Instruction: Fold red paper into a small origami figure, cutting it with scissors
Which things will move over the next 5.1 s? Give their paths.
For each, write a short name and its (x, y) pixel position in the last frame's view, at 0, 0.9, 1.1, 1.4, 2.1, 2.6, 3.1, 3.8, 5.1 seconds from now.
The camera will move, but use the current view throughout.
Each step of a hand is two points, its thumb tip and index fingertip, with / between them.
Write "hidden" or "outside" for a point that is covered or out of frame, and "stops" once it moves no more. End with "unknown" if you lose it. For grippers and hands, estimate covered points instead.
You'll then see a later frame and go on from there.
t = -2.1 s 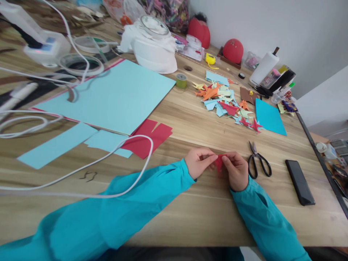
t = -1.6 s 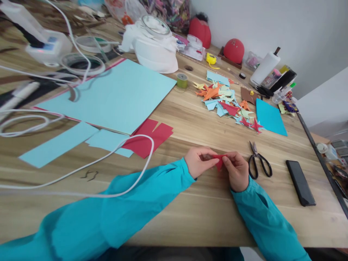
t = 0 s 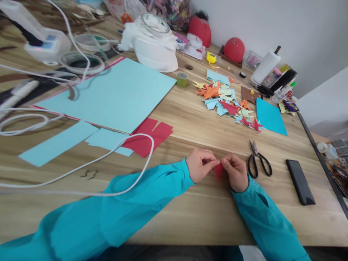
folded red origami paper: (218, 169) (220, 176) (220, 178) (222, 180) (221, 182) (222, 178) (222, 176) (220, 165) (218, 158)
left hand: (221, 161)/(217, 170) (224, 167)/(215, 171) (224, 170)/(214, 174) (225, 170)/(215, 175) (225, 174)/(213, 179) (226, 172)/(207, 174) (227, 168)/(209, 173) (225, 158)/(218, 160) (222, 159)/(222, 156)
right hand: (222, 159)/(223, 167) (218, 163)/(221, 178) (218, 165)/(221, 182) (219, 169)/(231, 182) (219, 168)/(227, 185) (223, 163)/(227, 181) (223, 161)/(226, 180) (216, 170)/(220, 171) (221, 159)/(223, 160)

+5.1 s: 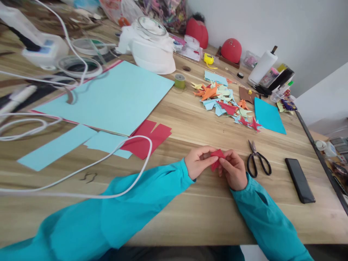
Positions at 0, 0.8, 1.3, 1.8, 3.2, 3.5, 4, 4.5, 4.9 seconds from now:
folded red origami paper: (217, 158) (216, 166) (216, 166) (216, 168) (215, 167) (215, 170) (216, 173) (219, 171) (219, 167)
left hand: (221, 159)/(220, 156) (221, 160)/(220, 157) (221, 160)/(219, 158) (224, 159)/(217, 160) (222, 158)/(216, 166) (221, 161)/(214, 169) (222, 164)/(210, 171) (223, 161)/(214, 167) (220, 162)/(214, 165)
right hand: (220, 159)/(222, 160) (221, 160)/(223, 160) (221, 160)/(222, 160) (221, 160)/(223, 160) (220, 160)/(220, 163) (219, 161)/(218, 166) (220, 162)/(219, 175) (222, 161)/(220, 173) (222, 159)/(218, 169)

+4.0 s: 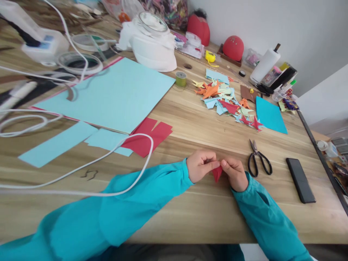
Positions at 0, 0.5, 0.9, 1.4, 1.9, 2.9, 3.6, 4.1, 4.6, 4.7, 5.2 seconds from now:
folded red origami paper: (217, 172) (220, 170) (220, 166) (219, 165) (219, 167) (220, 166) (215, 163) (213, 163) (213, 168) (214, 168) (220, 162)
left hand: (223, 163)/(211, 170) (225, 160)/(215, 166) (222, 161)/(215, 164) (219, 158)/(214, 163) (221, 157)/(214, 165) (224, 169)/(221, 158) (220, 152)/(215, 157) (219, 151)/(215, 155) (220, 155)/(216, 158) (221, 154)/(216, 158) (221, 155)/(220, 155)
right hand: (221, 161)/(220, 174) (223, 160)/(221, 172) (223, 158)/(219, 168) (217, 163)/(216, 167) (222, 158)/(219, 169) (224, 155)/(218, 167) (215, 166)/(216, 164) (220, 160)/(218, 168) (218, 162)/(219, 167) (219, 161)/(220, 167) (224, 155)/(225, 162)

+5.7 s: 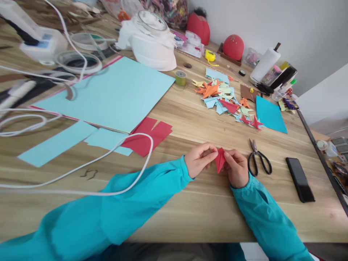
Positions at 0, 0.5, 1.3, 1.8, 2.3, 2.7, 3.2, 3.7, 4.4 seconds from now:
left hand: (220, 154)/(217, 155) (219, 153)/(217, 155) (218, 150)/(216, 158) (217, 161)/(207, 165) (217, 164)/(218, 163) (217, 164)/(218, 160) (214, 157)/(217, 157) (216, 158)/(218, 157) (220, 166)/(218, 157)
right hand: (225, 154)/(224, 159) (223, 155)/(222, 159) (221, 157)/(221, 162) (223, 155)/(224, 160) (220, 158)/(219, 160) (220, 160)/(219, 159) (225, 157)/(224, 157) (220, 160)/(218, 158) (224, 158)/(222, 155)

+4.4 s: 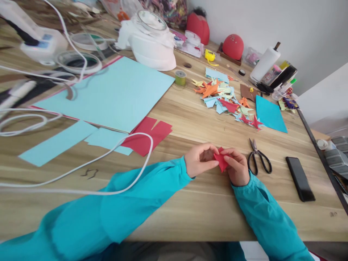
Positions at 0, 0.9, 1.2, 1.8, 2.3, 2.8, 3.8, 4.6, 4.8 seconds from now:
folded red origami paper: (221, 159) (221, 159) (219, 158) (220, 158) (218, 158) (218, 156) (217, 162) (215, 165) (215, 166)
left hand: (220, 165)/(218, 156) (222, 168)/(219, 154) (217, 166)/(219, 153) (219, 165)/(218, 154) (215, 164)/(218, 154) (217, 157)/(216, 151) (216, 158)/(216, 158) (217, 157)/(217, 158) (219, 157)/(218, 160)
right hand: (224, 157)/(222, 154) (224, 156)/(222, 152) (222, 156)/(222, 152) (222, 157)/(221, 152) (221, 158)/(220, 152) (219, 163)/(221, 147) (220, 158)/(220, 158) (215, 159)/(214, 161) (215, 160)/(213, 164)

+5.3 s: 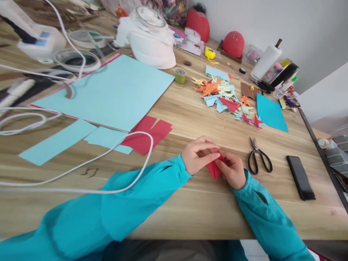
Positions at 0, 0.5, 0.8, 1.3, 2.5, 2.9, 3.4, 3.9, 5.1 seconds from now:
folded red origami paper: (215, 166) (218, 160) (220, 160) (216, 165) (221, 159) (221, 160) (221, 160) (220, 160) (218, 165)
left hand: (218, 153)/(221, 151) (216, 145)/(219, 149) (219, 149)/(221, 150) (216, 154)/(220, 156) (221, 151)/(220, 154) (220, 153)/(220, 156) (220, 156)/(219, 157) (218, 154)/(218, 155) (220, 159)/(223, 159)
right hand: (215, 159)/(213, 162) (218, 155)/(217, 156) (220, 154)/(220, 157) (213, 160)/(214, 162) (220, 154)/(221, 156) (221, 154)/(222, 157) (220, 154)/(221, 158) (221, 155)/(221, 156) (215, 161)/(218, 160)

